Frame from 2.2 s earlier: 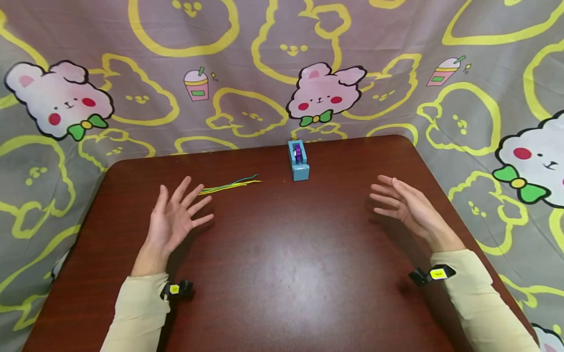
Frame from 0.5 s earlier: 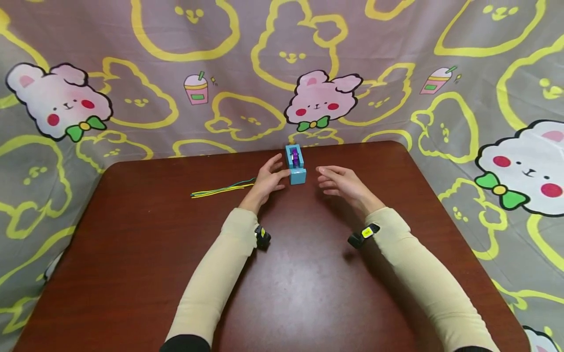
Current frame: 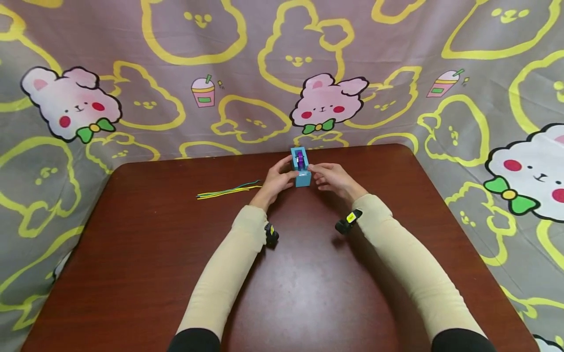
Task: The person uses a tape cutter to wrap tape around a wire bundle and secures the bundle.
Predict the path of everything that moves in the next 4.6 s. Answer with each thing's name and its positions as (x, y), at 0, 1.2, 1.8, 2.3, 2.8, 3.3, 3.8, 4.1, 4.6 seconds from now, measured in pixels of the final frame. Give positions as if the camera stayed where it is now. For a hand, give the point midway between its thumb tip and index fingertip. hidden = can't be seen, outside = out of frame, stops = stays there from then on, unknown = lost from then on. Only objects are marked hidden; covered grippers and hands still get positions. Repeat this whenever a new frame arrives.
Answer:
right hand: (309, 168) (303, 170) (302, 169) (302, 166) (302, 170) (303, 174) (304, 177) (305, 179) (307, 185)

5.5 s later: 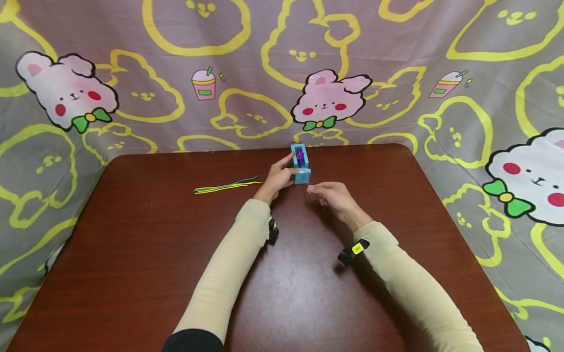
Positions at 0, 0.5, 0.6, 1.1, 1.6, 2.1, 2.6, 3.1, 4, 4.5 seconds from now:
clear tape strip: (307, 180) (308, 182) (308, 183) (309, 185) (309, 188) (310, 190) (310, 192) (310, 195) (309, 197) (308, 200)
right hand: (308, 189) (309, 194) (309, 194) (310, 200) (312, 204) (311, 208) (313, 213) (316, 219) (313, 225) (312, 230)

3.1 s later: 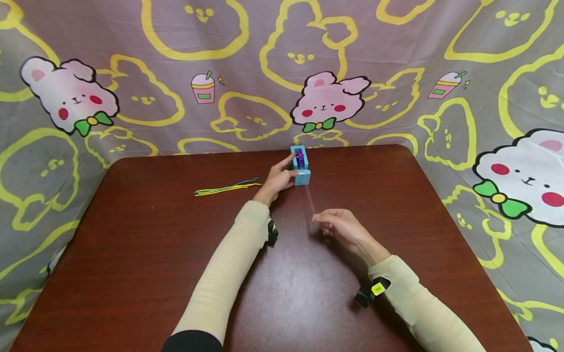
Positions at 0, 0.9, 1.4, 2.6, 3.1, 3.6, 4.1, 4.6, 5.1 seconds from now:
left hand: (296, 161) (296, 160) (296, 160) (273, 166) (222, 179) (220, 184) (220, 189) stops
right hand: (315, 221) (312, 227) (311, 231) (313, 236) stops

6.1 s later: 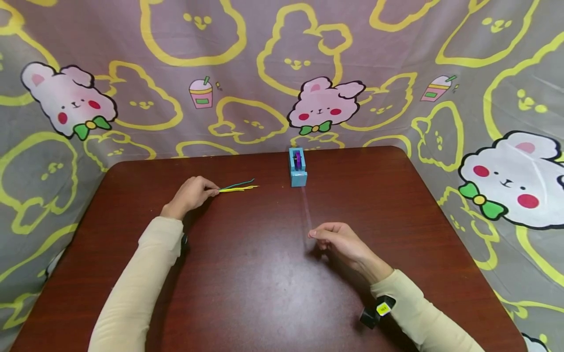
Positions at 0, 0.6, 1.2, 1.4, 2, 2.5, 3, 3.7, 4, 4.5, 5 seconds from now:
yellow and green wire bundle: (224, 190) (233, 192) (267, 202) (280, 208) (308, 222) (310, 228) stops
left hand: (217, 192) (226, 194) (260, 204) (272, 209) (298, 223) (300, 228) stops
right hand: (310, 236) (310, 236) (312, 235) (311, 235) (309, 237) (307, 238) (307, 238) (307, 235) (307, 238) (308, 231) (314, 225)

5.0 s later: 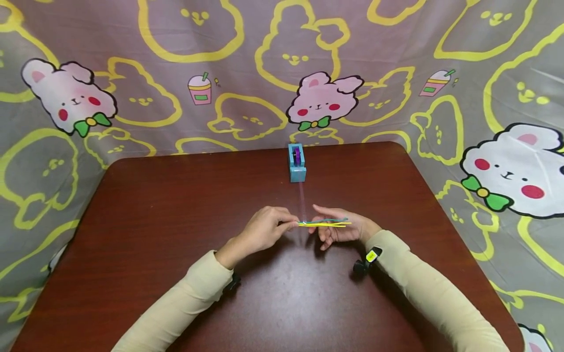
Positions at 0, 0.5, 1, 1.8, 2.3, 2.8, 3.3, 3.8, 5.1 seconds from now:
right hand: (313, 220) (316, 228) (314, 230) (315, 234) (316, 230) (317, 223) (316, 220) (308, 228) (308, 228)

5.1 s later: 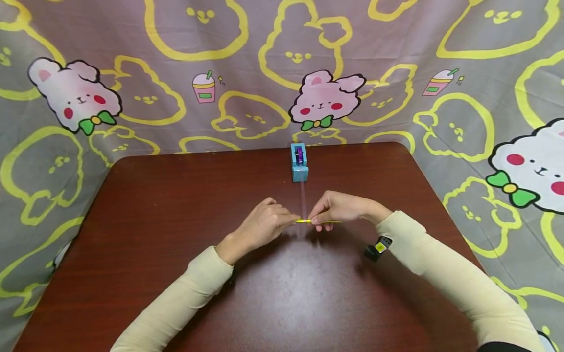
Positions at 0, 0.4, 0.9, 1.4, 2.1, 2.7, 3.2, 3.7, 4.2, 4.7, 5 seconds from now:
yellow and green wire bundle: (304, 221) (306, 217) (308, 218) (308, 216) (308, 212) (305, 215) (306, 214) (309, 207) stops
left hand: (297, 223) (302, 222) (301, 218) (301, 221) (298, 217) (298, 217) (299, 218) (303, 211) stops
right hand: (311, 226) (313, 221) (315, 218) (315, 216) (312, 216) (312, 220) (314, 220) (316, 210) (318, 208) (314, 211) (313, 212)

